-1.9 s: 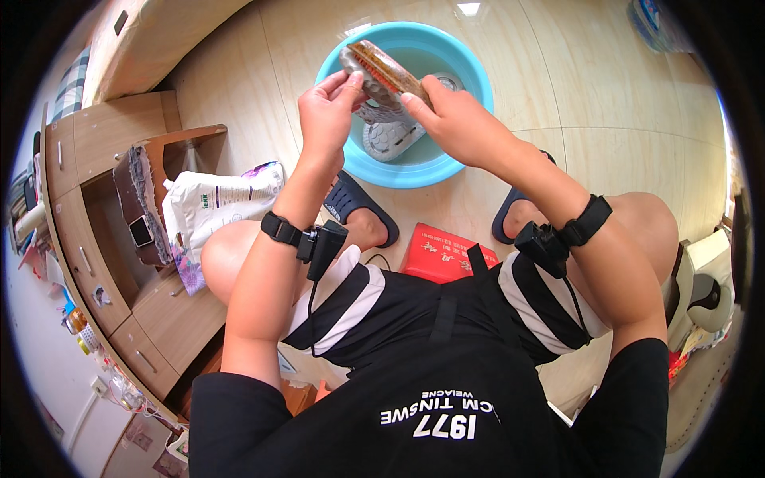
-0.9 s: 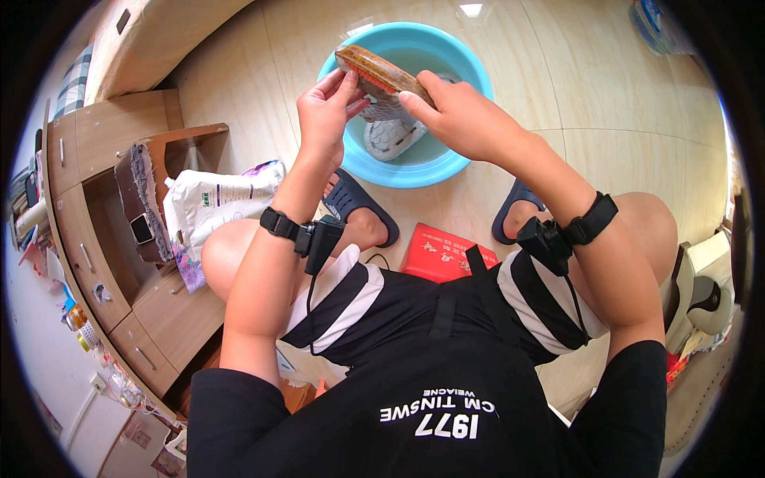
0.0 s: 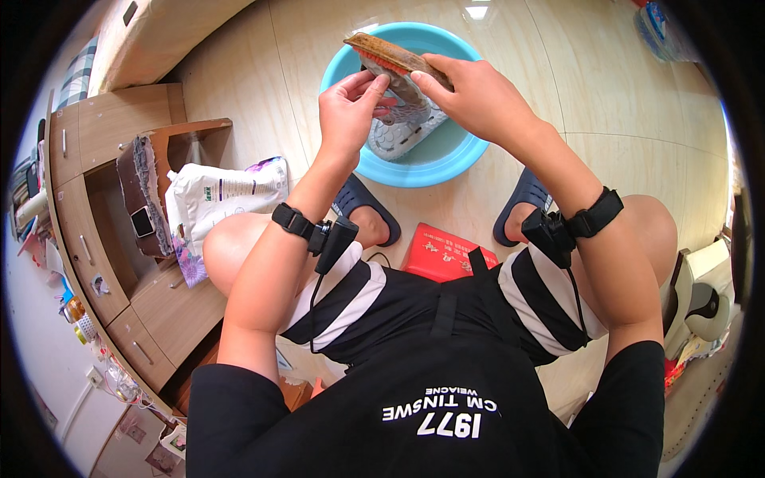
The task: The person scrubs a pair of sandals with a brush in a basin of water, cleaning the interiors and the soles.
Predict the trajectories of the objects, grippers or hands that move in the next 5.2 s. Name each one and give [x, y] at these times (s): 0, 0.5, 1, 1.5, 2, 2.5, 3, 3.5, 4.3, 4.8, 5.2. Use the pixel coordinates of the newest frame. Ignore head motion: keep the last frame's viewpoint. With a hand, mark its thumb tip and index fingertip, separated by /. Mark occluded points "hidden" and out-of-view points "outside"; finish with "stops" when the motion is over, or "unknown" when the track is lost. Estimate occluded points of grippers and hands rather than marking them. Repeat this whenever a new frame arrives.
wooden scrub brush with red bristles: [394, 61] [392, 85] [392, 67] [391, 59] [389, 65] [397, 94] [396, 78] [388, 60] [393, 63] [398, 78] [406, 53]
gray rubber sandal: [399, 96] [365, 90] [383, 90] [394, 92] [387, 95] [358, 84] [371, 90] [394, 93] [388, 90] [375, 89] [408, 93]
left hand: [385, 77]/[383, 73] [330, 67]/[338, 65] [360, 69]/[361, 70] [378, 72]/[375, 70] [359, 63]/[357, 63] [325, 65]/[328, 63] [329, 59]/[347, 60] [354, 58]/[376, 66] [351, 59]/[370, 63] [338, 58]/[357, 60] [387, 73]/[396, 70]
right hand: [417, 76]/[430, 79] [420, 101]/[427, 95] [415, 91]/[422, 86] [414, 79]/[419, 85] [410, 90]/[418, 81] [424, 114]/[426, 92] [426, 103]/[431, 76] [416, 85]/[428, 65] [416, 96]/[437, 94] [422, 108]/[440, 107] [428, 83]/[445, 87]

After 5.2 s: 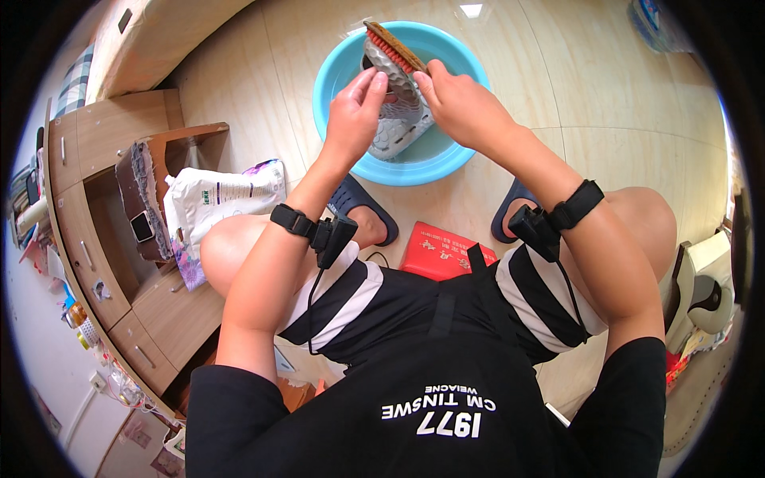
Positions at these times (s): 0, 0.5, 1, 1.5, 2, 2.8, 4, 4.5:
wooden scrub brush with red bristles: [396, 51] [376, 82] [387, 67] [394, 60] [388, 67] [388, 93] [390, 77] [395, 77]
gray rubber sandal: [399, 91] [361, 83] [369, 85] [376, 84] [376, 87] [352, 86] [358, 85] [362, 86]
left hand: [377, 72]/[387, 69] [323, 59]/[345, 58] [325, 58]/[343, 58] [350, 61]/[352, 59] [348, 65]/[350, 63] [318, 66]/[330, 66] stops
right hand: [418, 80]/[436, 85] [406, 104]/[424, 106] [413, 89]/[431, 85] [413, 81]/[424, 88] [408, 91]/[413, 91] [414, 114]/[417, 96] [411, 96]/[418, 82] [416, 98]/[420, 77]

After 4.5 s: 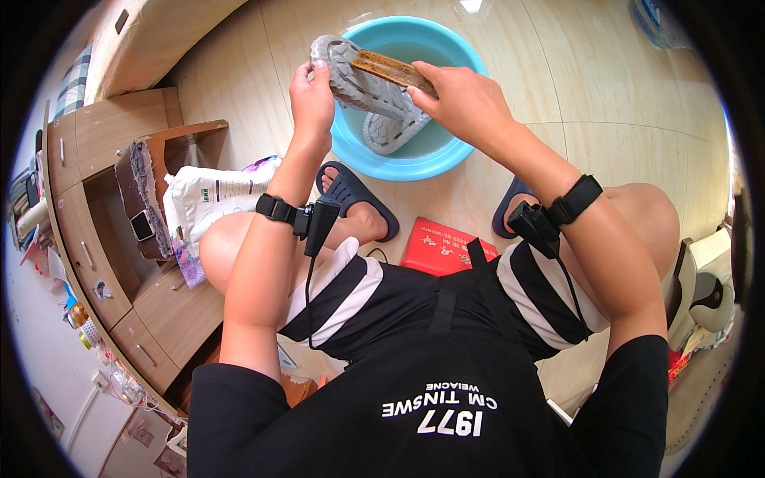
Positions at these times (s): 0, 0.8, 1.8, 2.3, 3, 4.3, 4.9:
wooden scrub brush with red bristles: [393, 72] [397, 73] [403, 85] [398, 85] [397, 81] [376, 71] [423, 65]
gray rubber sandal: [360, 81] [358, 80] [355, 81] [348, 80] [350, 81] [355, 76] [347, 69]
left hand: [319, 62]/[328, 63] [319, 62]/[326, 63] [317, 65]/[319, 68] [310, 64]/[314, 67] [317, 64]/[318, 67] [276, 82]/[292, 68] [262, 86]/[280, 71]
right hand: [414, 93]/[419, 71] [419, 93]/[421, 70] [419, 105]/[424, 83] [418, 106]/[423, 86] [416, 100]/[424, 82] [395, 94]/[417, 89] [432, 83]/[448, 92]

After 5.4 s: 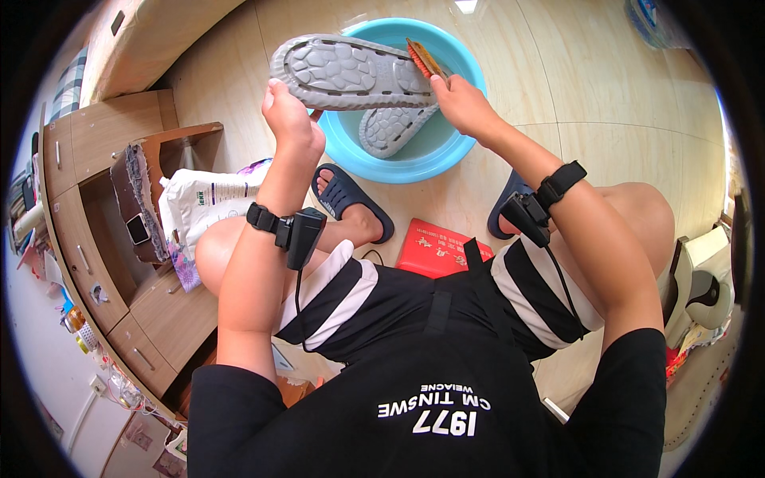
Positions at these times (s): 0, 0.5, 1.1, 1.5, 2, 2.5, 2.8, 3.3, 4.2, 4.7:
wooden scrub brush with red bristles: [427, 63] [414, 48] [412, 53] [422, 59] [419, 71] [417, 63] [435, 64] [430, 58] [419, 68] [426, 61]
gray rubber sandal: [354, 74] [335, 67] [347, 88] [354, 60] [376, 92] [366, 88] [351, 85] [349, 79] [332, 76] [336, 72]
left hand: [270, 81]/[292, 70] [301, 63]/[304, 58] [340, 89]/[334, 84] [308, 57]/[311, 48] [347, 68]/[346, 73] [317, 61]/[324, 62] [276, 63]/[286, 57] [270, 59]/[279, 53] [260, 62]/[267, 56] [254, 70]/[269, 58]
right hand: [433, 76]/[443, 94] [425, 65]/[439, 85] [422, 70]/[438, 86] [433, 72]/[441, 89] [421, 87]/[437, 96] [433, 80]/[440, 93] [442, 78]/[449, 100] [440, 78]/[450, 89] [426, 90]/[437, 96] [433, 84]/[445, 89]

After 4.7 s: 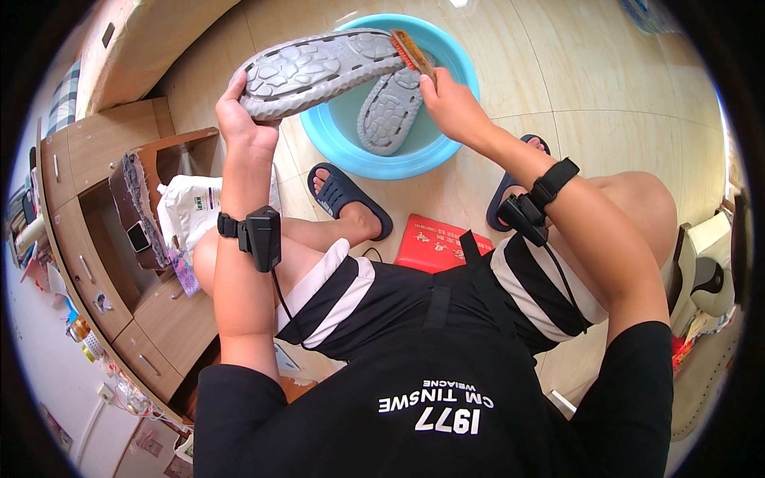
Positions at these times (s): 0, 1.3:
wooden scrub brush with red bristles: [412, 55] [384, 53]
right hand: [421, 77]/[434, 82] [400, 79]/[415, 75]

